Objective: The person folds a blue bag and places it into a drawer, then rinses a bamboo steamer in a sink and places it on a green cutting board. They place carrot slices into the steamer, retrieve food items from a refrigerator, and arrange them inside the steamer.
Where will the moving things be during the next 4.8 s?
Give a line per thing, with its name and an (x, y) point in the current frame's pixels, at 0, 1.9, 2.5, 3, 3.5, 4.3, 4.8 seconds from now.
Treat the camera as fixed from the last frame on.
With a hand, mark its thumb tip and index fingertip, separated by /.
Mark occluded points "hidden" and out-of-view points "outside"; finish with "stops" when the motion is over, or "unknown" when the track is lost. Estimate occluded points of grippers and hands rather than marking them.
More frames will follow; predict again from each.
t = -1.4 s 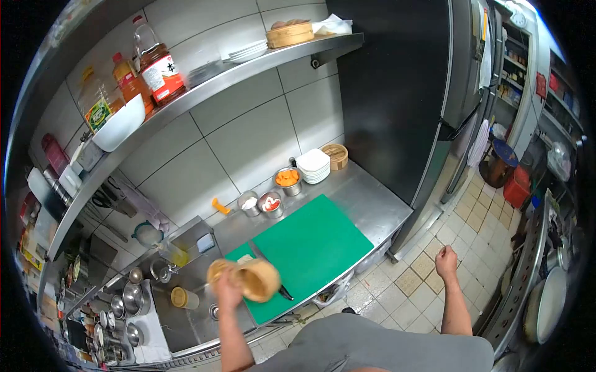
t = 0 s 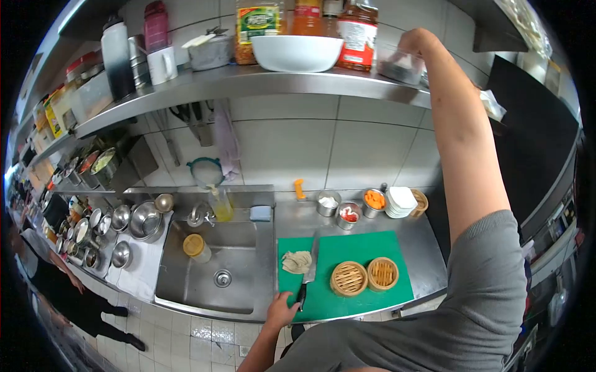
bunch of carrot slices: hidden hidden hidden hidden hidden (378, 197) (367, 251)
left hand: (297, 304)/(290, 293) (283, 303)/(278, 288) (350, 302)/(356, 279) (363, 297)/(358, 279) (353, 317)/(339, 303) (367, 291)/(358, 273) (360, 256)/(351, 253)
right hand: (391, 57)/(404, 51) (433, 85)/(429, 75) (398, 271)/(406, 253) (395, 198)/(393, 197) (389, 190)/(388, 188) (379, 195)/(382, 198) (369, 242)/(362, 244)

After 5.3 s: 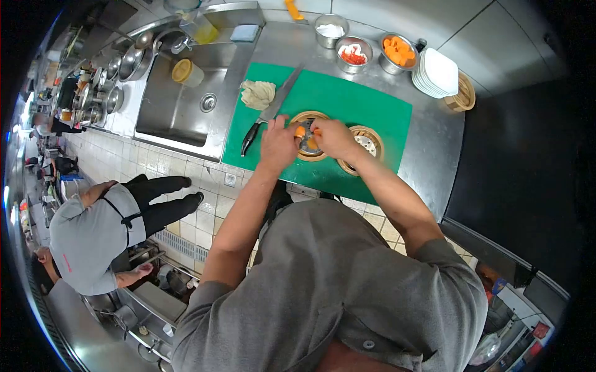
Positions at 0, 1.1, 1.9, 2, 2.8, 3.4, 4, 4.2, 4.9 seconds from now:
translucent paper liners: hidden hidden hidden hidden (332, 18) (334, 20) (325, 22) (335, 97) (362, 148)
left hand: (297, 137)/(297, 126) (312, 140)/(318, 133) (268, 157)/(267, 142) (246, 167)/(240, 154) (250, 163)/(240, 144) (255, 162)/(243, 138) (269, 142)/(260, 121) (318, 100)/(315, 88) (359, 154)/(361, 147)
right hand: (319, 131)/(315, 127) (355, 102)/(352, 98) (326, 23)/(323, 21) (330, 20)/(328, 17) (337, 15)/(339, 15) (340, 16)/(342, 16) (332, 22)/(324, 28) (341, 92)/(330, 95) (373, 150)/(376, 142)

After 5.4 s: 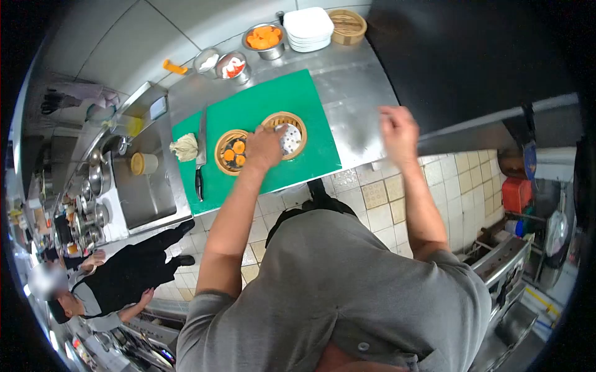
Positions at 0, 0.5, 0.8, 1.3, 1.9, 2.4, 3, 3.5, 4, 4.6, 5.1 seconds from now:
refrigerator door: (484, 135) (484, 135) (484, 135) (530, 194) (508, 166) stops
left hand: (278, 145)/(284, 124) (288, 136)/(287, 128) (283, 137)/(282, 124) (405, 184)/(402, 170) (454, 97)/(438, 83) (447, 100)/(433, 85) (447, 99)/(430, 86) (446, 99)/(431, 86) (447, 98)/(433, 87) (447, 98)/(432, 86) (470, 100)/(474, 79)
right hand: (385, 115)/(382, 108) (526, 137)/(566, 143) (529, 161)/(565, 150) (548, 269)/(553, 248) (463, 200)/(461, 197) (481, 64)/(477, 61) (478, 61)/(473, 58) (483, 62)/(475, 58) (489, 72)/(479, 67) (467, 80)/(462, 73) (473, 79)/(467, 70)

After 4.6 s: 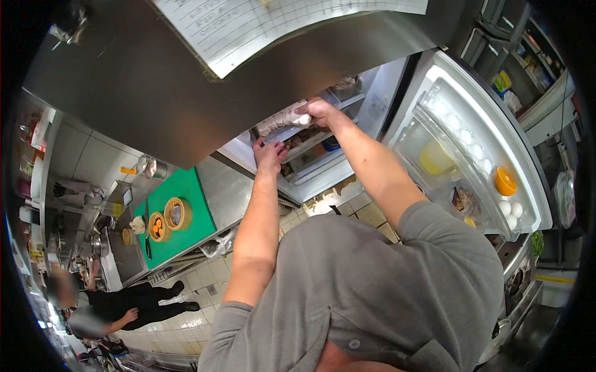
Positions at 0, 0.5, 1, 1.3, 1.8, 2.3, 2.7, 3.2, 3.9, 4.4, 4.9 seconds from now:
cluster of pink meat dumplings: (298, 118) (300, 114) (307, 108) (318, 113) (308, 195) (218, 246) (192, 238) (163, 233) (146, 229) (140, 242) (137, 250)
left hand: (275, 139)/(263, 136) (290, 128)/(279, 106) (281, 118)/(281, 105) (297, 116)/(308, 115) (299, 175)/(315, 178) (203, 232)/(219, 229) (184, 230)/(193, 227) (156, 224)/(164, 221) (141, 230)/(143, 221) (140, 243)/(141, 233) (137, 251)/(136, 242)
right hand: (293, 107)/(291, 102) (300, 101)/(291, 96) (317, 88)/(300, 87) (320, 115)/(314, 101) (311, 188)/(308, 174) (220, 245)/(217, 231) (191, 238)/(191, 229) (162, 233)/(161, 223) (151, 230)/(150, 221) (153, 225)/(153, 222) (154, 210)/(156, 213)

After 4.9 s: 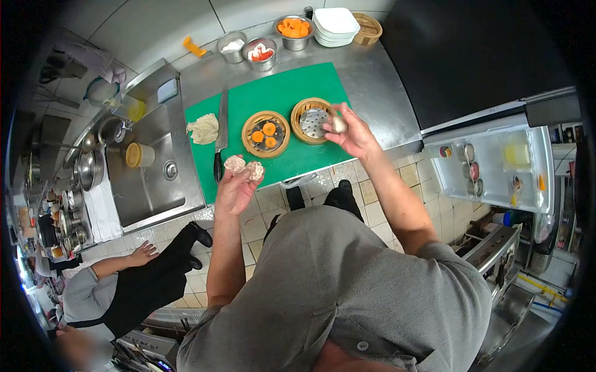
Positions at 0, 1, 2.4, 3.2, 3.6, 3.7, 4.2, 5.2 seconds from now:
cluster of pink meat dumplings: (244, 168) (258, 159) (245, 166) (265, 167) (291, 156) (294, 155) (295, 149) (318, 130)
left hand: (246, 170)/(242, 153) (264, 161)/(260, 143) (255, 162)/(252, 156) (280, 173)/(273, 154) (290, 164)/(286, 148) (287, 162)/(287, 149) (282, 149)/(281, 139) (305, 131)/(305, 127)
right hand: (341, 104)/(332, 111) (283, 168)/(270, 144) (336, 109)/(329, 115) (327, 124)/(322, 105) (300, 165)/(287, 148) (301, 163)/(291, 148) (299, 150)/(294, 135) (338, 124)/(331, 124)

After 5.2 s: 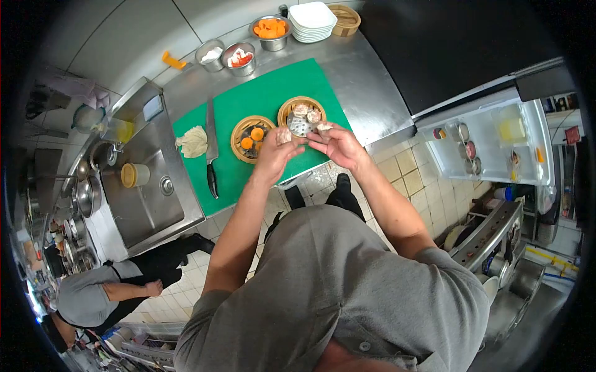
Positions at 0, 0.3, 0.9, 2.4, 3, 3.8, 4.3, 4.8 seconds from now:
refrigerator door: (489, 144) (489, 144) (489, 144) (489, 144) (489, 144) (501, 137) (485, 135) (471, 139)
cluster of pink meat dumplings: (304, 132) (306, 121) (303, 121) hidden hidden (303, 119) stops
cluster of white dumplings: hidden hidden hidden (465, 28) (458, 27) (498, 101) (489, 158) (396, 238)
left hand: (292, 133)/(292, 128) (301, 129)/(295, 115) (295, 128)/(294, 118) (470, 36)/(458, 14) (462, 28)/(452, 16) (503, 96)/(499, 91) (492, 157)/(492, 142) (401, 239)/(399, 212)
right hand: (325, 121)/(319, 122) (306, 130)/(317, 120) (311, 132)/(316, 126) (396, 226)/(396, 226) (437, 212)/(433, 212) (522, 182)/(520, 177) (447, 204)/(447, 201) (412, 230)/(407, 221)

